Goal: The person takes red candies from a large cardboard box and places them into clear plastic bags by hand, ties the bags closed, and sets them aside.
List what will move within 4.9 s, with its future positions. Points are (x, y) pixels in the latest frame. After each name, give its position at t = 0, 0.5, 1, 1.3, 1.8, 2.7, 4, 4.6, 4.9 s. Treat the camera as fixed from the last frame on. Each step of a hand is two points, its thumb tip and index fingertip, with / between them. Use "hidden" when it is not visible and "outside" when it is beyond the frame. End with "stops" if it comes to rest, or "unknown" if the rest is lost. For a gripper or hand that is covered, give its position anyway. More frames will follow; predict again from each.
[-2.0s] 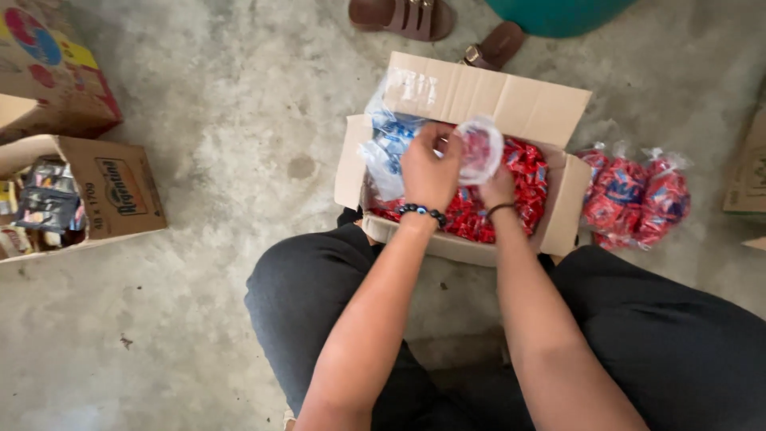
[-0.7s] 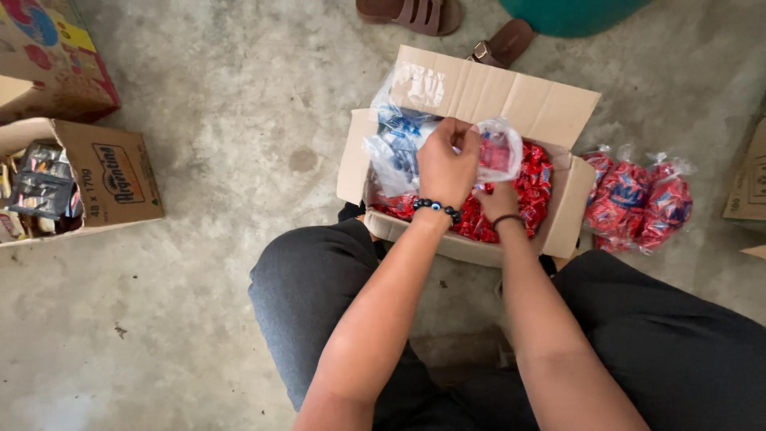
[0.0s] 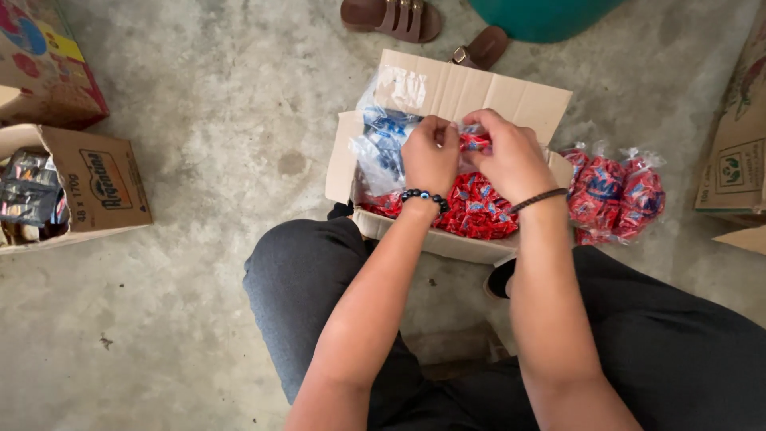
left hand: (452, 125)/(448, 130) (462, 122)/(456, 124) (452, 114)/(448, 119) (448, 114)/(444, 117) (446, 118)/(442, 121) (449, 109)/(449, 116) (451, 116)/(449, 121) stops
right hand: (471, 153)/(469, 119) (474, 141)/(478, 114) (459, 188)/(463, 181) (451, 200)/(454, 189) (518, 119)/(525, 104) (472, 160)/(476, 148) (486, 133)/(482, 114) (493, 206)/(491, 196) (481, 218)/(484, 200)

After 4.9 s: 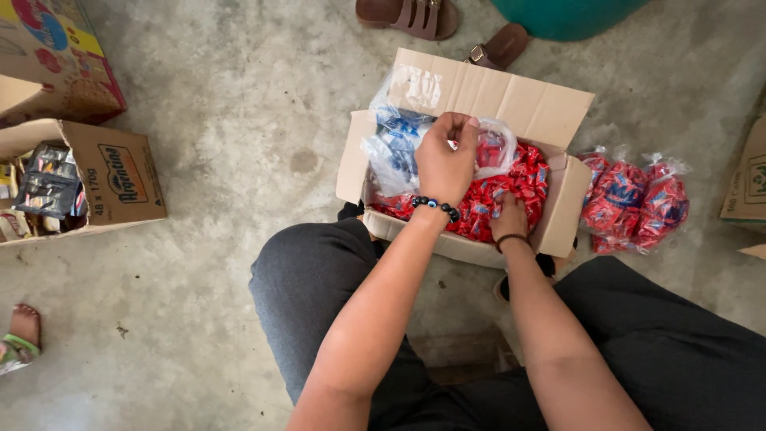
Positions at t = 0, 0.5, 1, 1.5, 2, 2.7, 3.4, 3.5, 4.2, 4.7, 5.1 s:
handful of red candies: hidden hidden hidden hidden hidden hidden (534, 124) (501, 150) hidden hidden hidden
right hand: (497, 219)/(500, 200) (503, 199)/(503, 194) (500, 194)/(500, 187) (481, 224)/(487, 218) (475, 221)/(483, 219) (478, 204)/(485, 204) (527, 126)/(526, 106) (493, 160)/(492, 135) (505, 162)/(504, 164) (519, 136)/(527, 122) (530, 137)/(533, 134)

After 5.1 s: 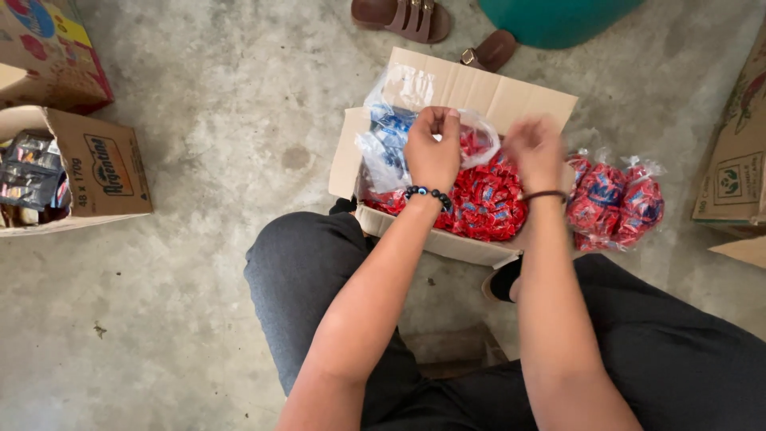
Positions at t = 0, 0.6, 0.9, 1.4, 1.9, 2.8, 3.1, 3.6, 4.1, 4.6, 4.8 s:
clear plastic bag of red candies: (476, 140) (480, 143) (481, 146) (482, 144) (478, 145) (486, 142) (482, 146) (485, 147) (480, 148) (490, 150) (486, 146)
handful of red candies: hidden hidden hidden hidden (513, 144) (496, 132) hidden hidden hidden hidden hidden
left hand: (452, 112)/(451, 117) (459, 115)/(456, 121) (462, 118)/(459, 124) (463, 118)/(459, 123) (458, 117)/(456, 122) (467, 122)/(465, 122) (466, 122)/(465, 124) (466, 121)/(463, 124) (462, 123)/(459, 128) stops
right hand: (514, 134)/(517, 131) (480, 205)/(475, 209) (469, 199)/(469, 195) (463, 204)/(473, 201) (518, 136)/(518, 130) (491, 143)/(481, 104) (505, 138)/(494, 104) (459, 210)/(465, 200) (484, 202)/(482, 198) (439, 215)/(450, 209) (487, 183)/(479, 186)

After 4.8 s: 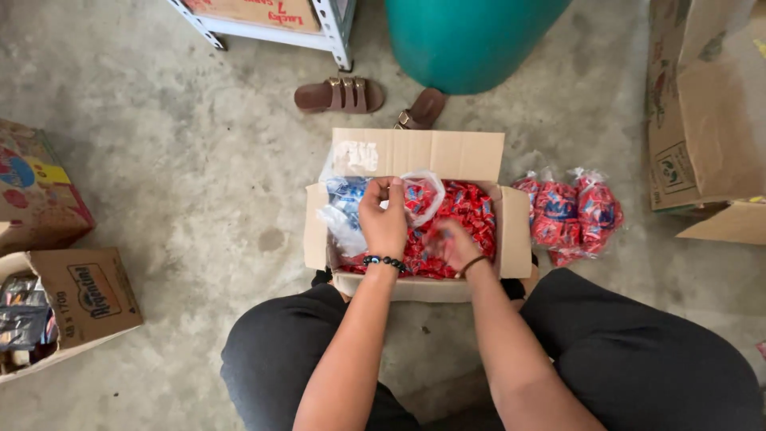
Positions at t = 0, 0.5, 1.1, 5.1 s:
handful of red candies: (436, 242) (411, 183) hidden hidden
left hand: (396, 182)/(399, 189) (393, 176)/(398, 179) (396, 169)/(399, 172) unknown
right hand: (443, 223)/(437, 227) (412, 191)/(412, 177) (475, 149)/(474, 142) (437, 220)/(434, 223)

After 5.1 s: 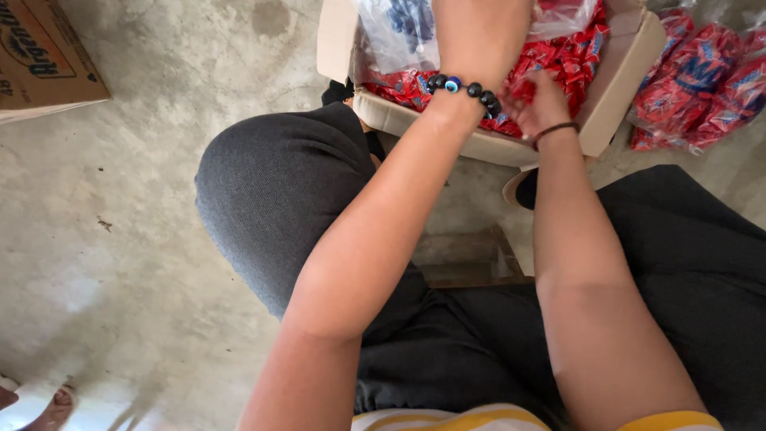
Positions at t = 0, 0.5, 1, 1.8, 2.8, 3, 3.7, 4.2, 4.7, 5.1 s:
clear plastic bag of red candies: hidden hidden (571, 17) (538, 23) (492, 3) (497, 15) (650, 51) (589, 22) (545, 21) (538, 19)
handful of red candies: hidden hidden hidden (514, 115) (603, 30) (590, 17) hidden hidden hidden hidden
right hand: (522, 77)/(516, 81) (490, 97)/(506, 99) (536, 66)/(527, 79) (514, 90)/(507, 90) outside outside (621, 104)/(641, 18) (715, 5)/outside (544, 139)/(544, 132) (541, 97)/(538, 95)

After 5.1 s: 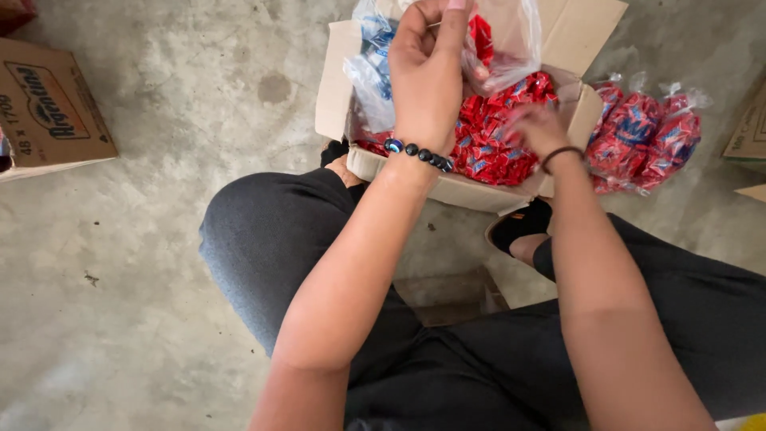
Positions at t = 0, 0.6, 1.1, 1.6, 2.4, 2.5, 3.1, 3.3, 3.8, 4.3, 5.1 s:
clear plastic bag of red candies: (496, 43) (500, 41) (494, 35) (488, 37) (549, 45) (572, 22) (493, 54) (515, 37) (425, 27) (541, 49) (500, 54)
left hand: (456, 1)/(465, 7) (457, 6)/(465, 18) (452, 1)/(459, 11) (449, 2)/(454, 14) outside/(515, 4) outside outside outside outside outside/(521, 6) (476, 2)/(481, 9)
right hand: (511, 122)/(509, 120) (497, 121)/(512, 106) (530, 107)/(521, 114) (499, 128)/(503, 124) outside outside (564, 31)/(514, 13) (608, 24)/(549, 20) (541, 64)/(541, 67) (469, 96)/(486, 75) (481, 155)/(508, 117)

